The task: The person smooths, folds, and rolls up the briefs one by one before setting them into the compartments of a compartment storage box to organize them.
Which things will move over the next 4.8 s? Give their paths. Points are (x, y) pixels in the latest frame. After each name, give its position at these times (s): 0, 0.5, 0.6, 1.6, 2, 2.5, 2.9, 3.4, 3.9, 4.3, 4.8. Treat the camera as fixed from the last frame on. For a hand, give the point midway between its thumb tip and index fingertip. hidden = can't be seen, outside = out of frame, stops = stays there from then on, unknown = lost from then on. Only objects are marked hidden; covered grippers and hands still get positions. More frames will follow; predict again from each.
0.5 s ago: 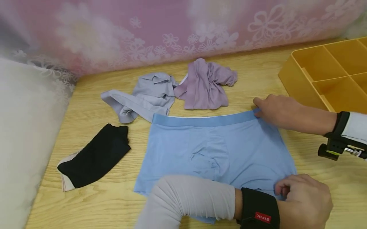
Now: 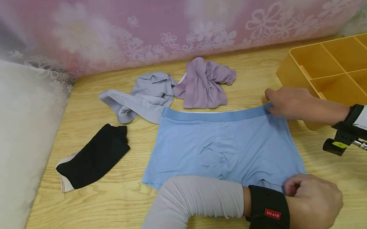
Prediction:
light blue boxer briefs: (222, 151) (221, 153) (218, 154) (187, 158) (183, 161) (189, 159) (206, 140) (203, 144) (207, 147) stops
right hand: (271, 105) (251, 108) (243, 108) (167, 110) (166, 110) (204, 109) (226, 113) (230, 159) (236, 107) (229, 107) (226, 104)

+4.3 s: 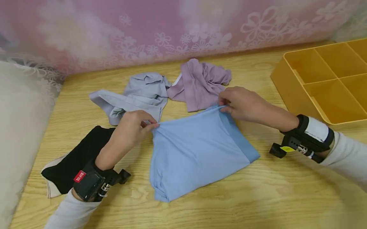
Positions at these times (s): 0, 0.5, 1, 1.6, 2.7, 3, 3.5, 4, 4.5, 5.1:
light blue boxer briefs: (200, 153) (199, 152) (206, 134) (206, 137) (206, 146) (208, 147) (205, 146) (206, 149) (212, 151) (218, 142)
left hand: (160, 126) (166, 125) (177, 102) (177, 123) (180, 164) (197, 160) (204, 145) (205, 151) (207, 154) (209, 130)
right hand: (224, 110) (220, 107) (237, 100) (240, 112) (256, 157) (232, 157) (209, 157) (213, 157) (228, 144) (223, 189)

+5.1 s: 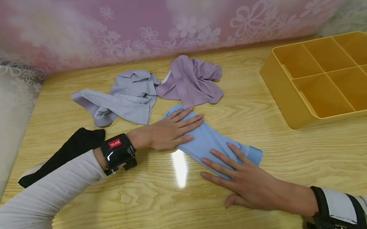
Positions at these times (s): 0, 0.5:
light blue boxer briefs: (209, 141) (204, 147)
right hand: (215, 189) (185, 194)

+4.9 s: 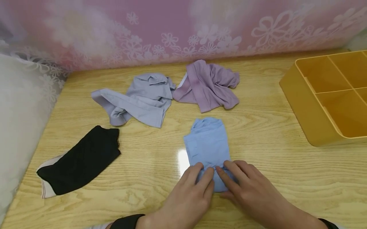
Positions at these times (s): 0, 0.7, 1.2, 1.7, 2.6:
light blue boxer briefs: (208, 154) (206, 153) (203, 154) (207, 161) (207, 148)
left hand: (211, 182) (205, 173) (197, 173) (204, 167) (203, 144)
right hand: (222, 181) (217, 165) (215, 171) (214, 165) (211, 148)

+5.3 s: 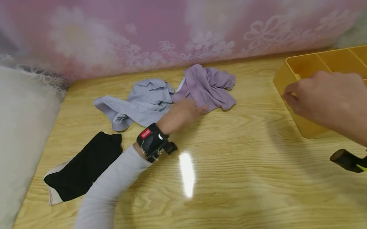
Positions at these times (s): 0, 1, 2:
mauve boxer briefs: (205, 88) (209, 137) hidden
left hand: (202, 114) (184, 143) unknown

